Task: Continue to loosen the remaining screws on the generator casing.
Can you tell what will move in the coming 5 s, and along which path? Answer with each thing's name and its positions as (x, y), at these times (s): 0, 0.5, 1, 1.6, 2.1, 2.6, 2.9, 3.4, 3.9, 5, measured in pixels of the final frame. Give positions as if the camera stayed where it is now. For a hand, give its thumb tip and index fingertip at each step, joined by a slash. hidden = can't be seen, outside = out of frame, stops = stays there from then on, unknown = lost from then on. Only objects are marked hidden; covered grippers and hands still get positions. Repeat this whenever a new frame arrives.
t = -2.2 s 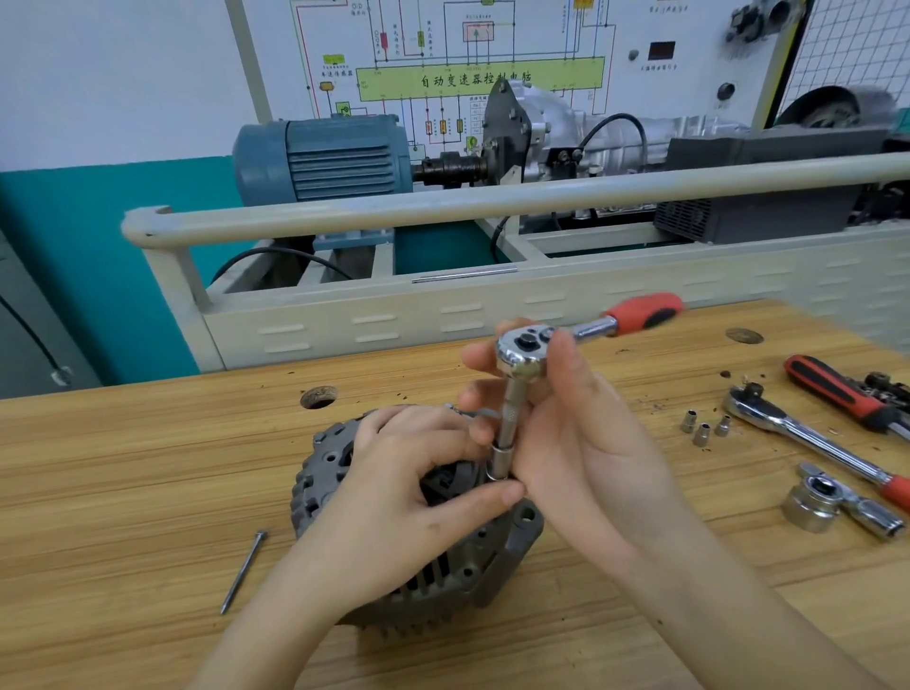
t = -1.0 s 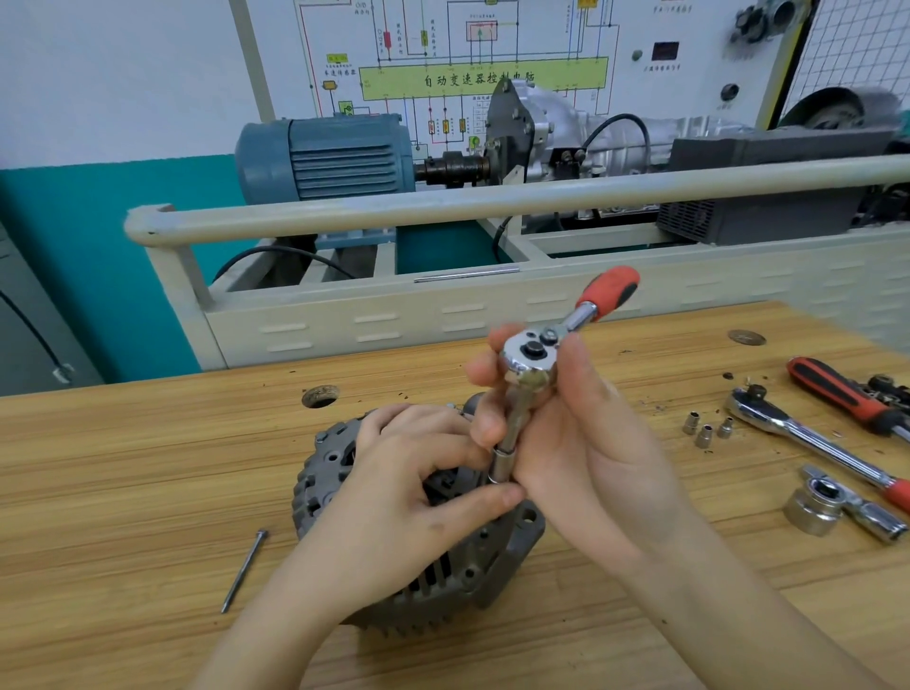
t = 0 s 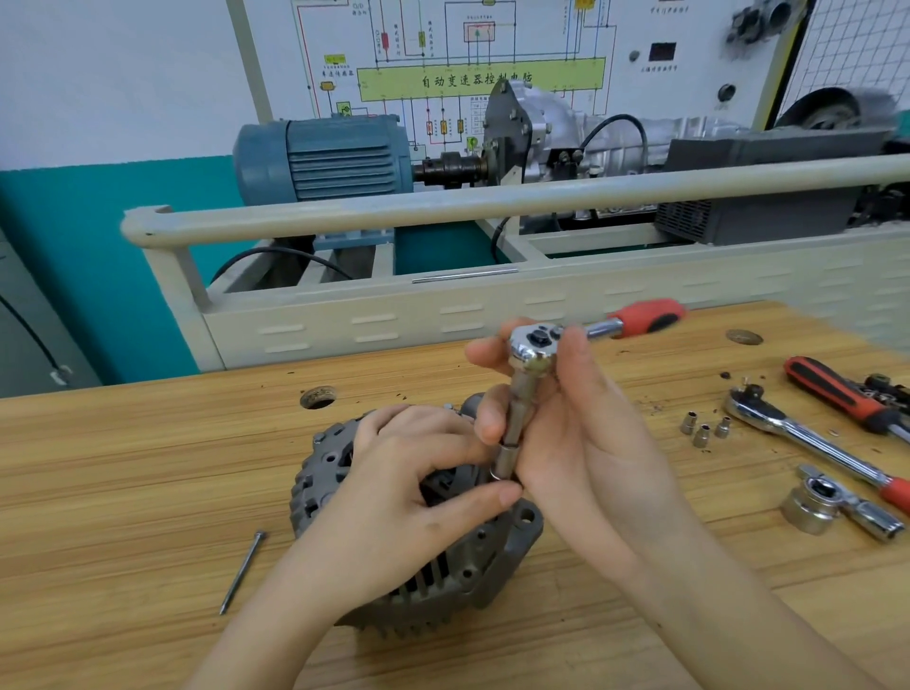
red-handled ratchet wrench with extension and socket: (576, 333) (592, 351) (603, 355) (587, 346) (600, 361) (606, 372) (597, 355) (597, 353) (590, 343) (585, 339)
left hand: (528, 497)/(520, 471) (534, 494)/(515, 474) (537, 489)/(514, 466) (534, 493)/(510, 473) (533, 491)/(514, 471) (539, 493)/(515, 477) (530, 495)/(520, 485) (536, 494)/(519, 494) (537, 494)/(517, 486) (538, 506)/(511, 482)
right hand: (574, 328)/(496, 336) (567, 345)/(494, 344) (571, 348)/(487, 344) (568, 347)/(489, 353) (561, 360)/(508, 343) (564, 375)/(515, 343) (566, 371)/(502, 348) (562, 367)/(496, 352) (572, 347)/(501, 339) (575, 341)/(500, 344)

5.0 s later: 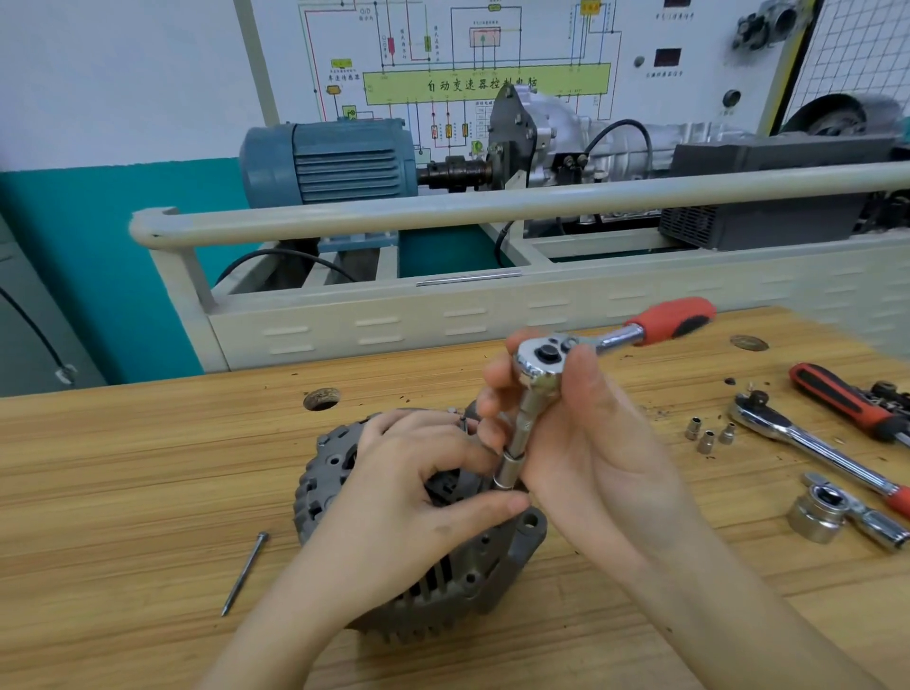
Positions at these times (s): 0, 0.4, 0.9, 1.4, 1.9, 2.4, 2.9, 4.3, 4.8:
red-handled ratchet wrench with extension and socket: (591, 346) (574, 334) (588, 350) (602, 364) (614, 375) (618, 380) (624, 383) (586, 340) (582, 336)
left hand: (542, 512)/(515, 487) (533, 506)/(516, 477) (537, 502)/(520, 475) (537, 508)/(519, 475) (538, 506)/(520, 478) (542, 504)/(519, 480) (542, 502)/(511, 497) (544, 501)/(530, 473) (538, 492)/(519, 497)
right hand: (582, 347)/(506, 349) (594, 329)/(498, 337) (567, 348)/(491, 350) (580, 364)/(505, 355) (576, 375)/(517, 359) (565, 393)/(507, 361) (571, 386)/(520, 360) (593, 347)/(508, 348) (586, 342)/(497, 343)

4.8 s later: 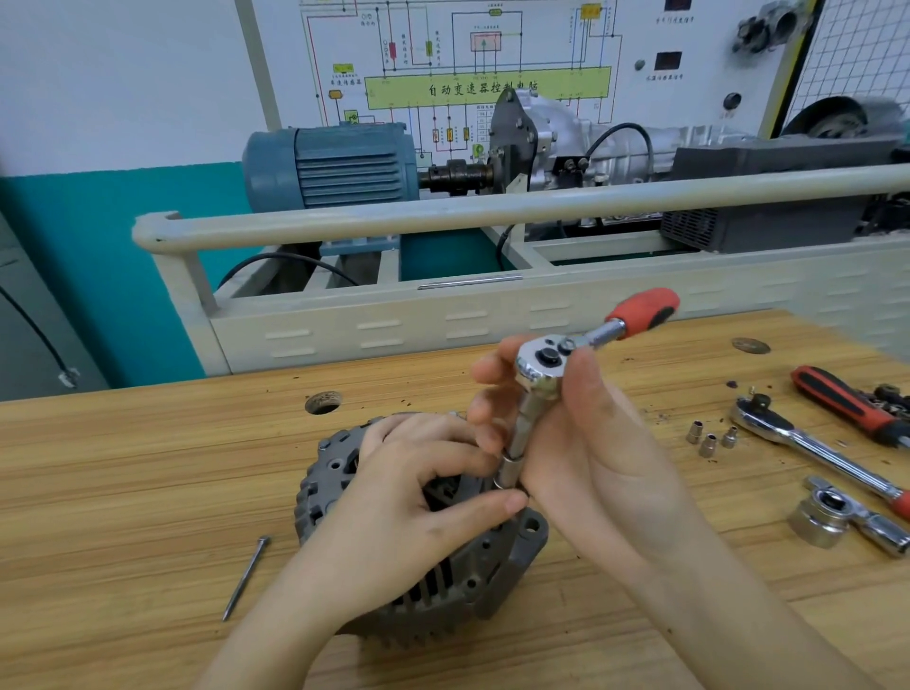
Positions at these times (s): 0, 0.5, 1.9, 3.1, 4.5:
red-handled ratchet wrench with extension and socket: (583, 341) (570, 338) (617, 366) (619, 373) (589, 341)
left hand: (540, 497)/(520, 502) (534, 498)/(516, 489) (544, 503)/(513, 497) (541, 503)/(523, 479) (535, 501)/(529, 482)
right hand: (587, 348)/(498, 348) (574, 330)/(481, 345) (576, 363)/(517, 357) (570, 369)/(519, 353) (599, 357)/(505, 358)

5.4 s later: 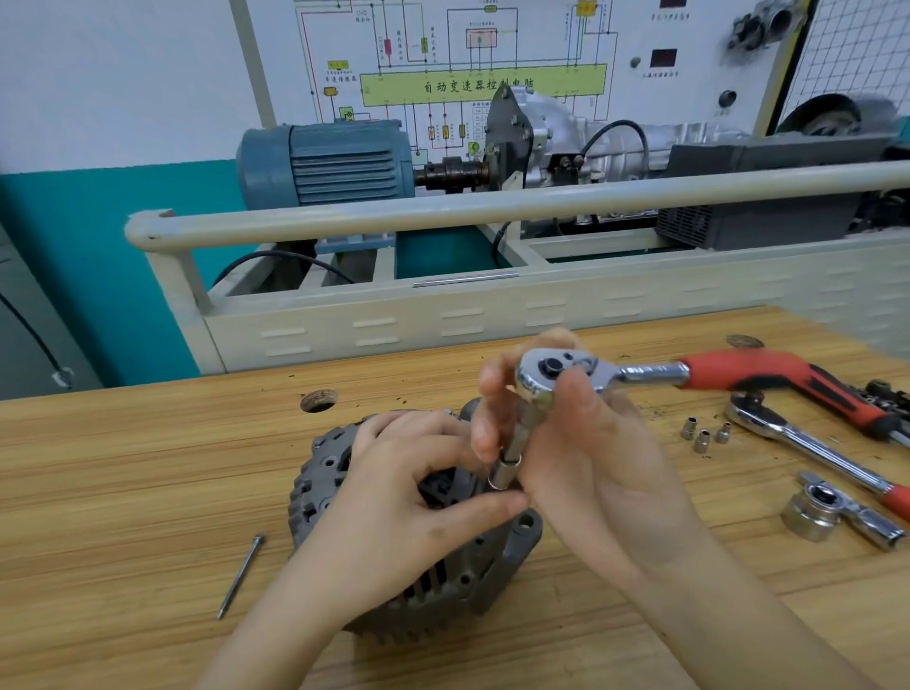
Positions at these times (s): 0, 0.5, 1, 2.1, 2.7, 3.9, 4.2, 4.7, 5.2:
red-handled ratchet wrench with extension and socket: (619, 374) (603, 359) (627, 383) (614, 365) (597, 349) (637, 382) (623, 367) (613, 366) (642, 403)
left hand: (538, 498)/(518, 488) (538, 497)/(514, 495) (538, 503)/(513, 487) (538, 496)/(508, 482) (539, 492)/(512, 491) (537, 495)/(499, 508) (536, 494)/(525, 481) (540, 496)/(524, 469) (541, 499)/(519, 475)
right hand: (574, 374)/(518, 371) (563, 377)/(490, 375) (566, 398)/(526, 371) (561, 386)/(510, 373) (584, 365)/(492, 370) (577, 372)/(535, 364) (578, 354)/(515, 363) (569, 360)/(494, 375) (564, 396)/(516, 383)

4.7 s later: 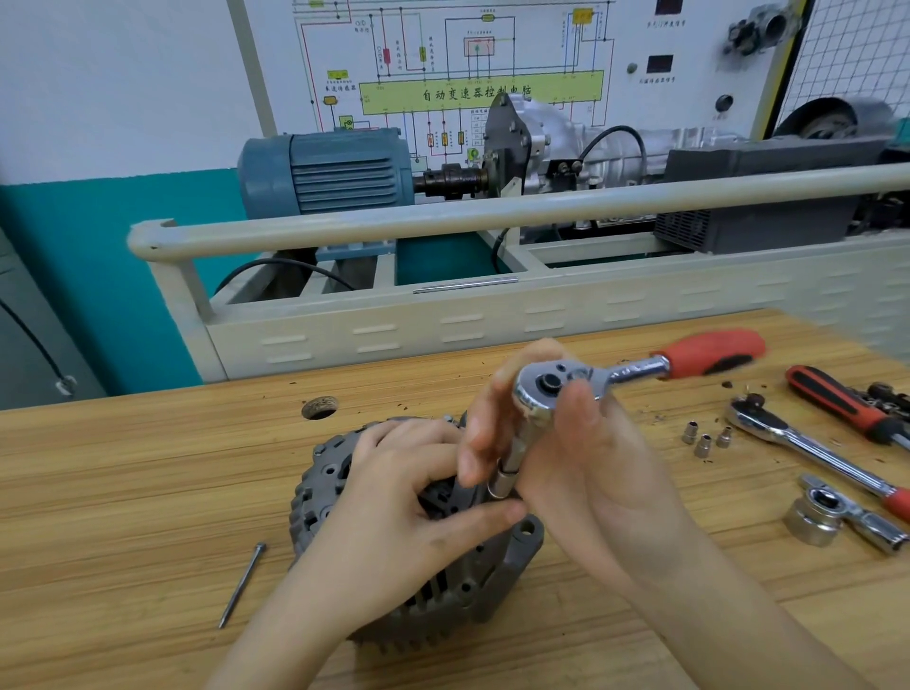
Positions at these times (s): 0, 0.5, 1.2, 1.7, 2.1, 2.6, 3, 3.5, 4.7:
red-handled ratchet wrench with extension and socket: (609, 376) (638, 412) (584, 349) (629, 397) (602, 376) (603, 360) (603, 363) (608, 363) (618, 359)
left hand: (539, 504)/(523, 476) (541, 507)/(519, 482) (540, 505)/(519, 476) (540, 511)/(523, 489) (542, 519)/(524, 481) (535, 512)/(512, 497) (535, 515)/(523, 494) (539, 515)/(527, 498) (527, 510)/(500, 495)
right hand: (565, 370)/(491, 384) (560, 406)/(513, 392) (590, 353)/(486, 383) (576, 403)/(505, 392) (562, 407)/(473, 407) (579, 384)/(488, 391) (583, 361)/(489, 383) (597, 359)/(499, 382) (616, 324)/(478, 358)

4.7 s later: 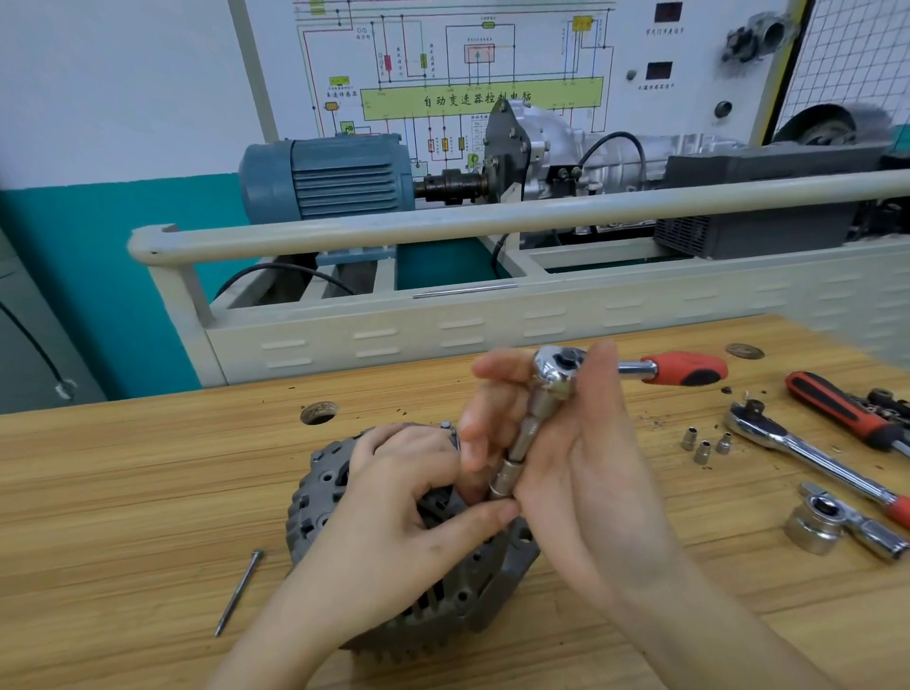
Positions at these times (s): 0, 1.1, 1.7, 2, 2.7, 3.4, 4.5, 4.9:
red-handled ratchet wrench with extension and socket: (614, 368) (551, 335) (559, 340) (580, 372) (569, 362) (578, 348) (600, 384) (593, 365)
left hand: (524, 519)/(497, 503) (525, 526)/(510, 495) (528, 525)/(508, 500) (531, 520)/(493, 486) (536, 518)/(515, 462) (525, 514)/(516, 493) (530, 512)/(502, 494) (526, 508)/(505, 500)
right hand: (612, 334)/(475, 367) (564, 334)/(491, 348) (572, 330)/(496, 354) (562, 362)/(493, 362) (543, 359)/(475, 380) (568, 344)/(480, 337) (569, 379)/(505, 365) (577, 360)/(502, 356)

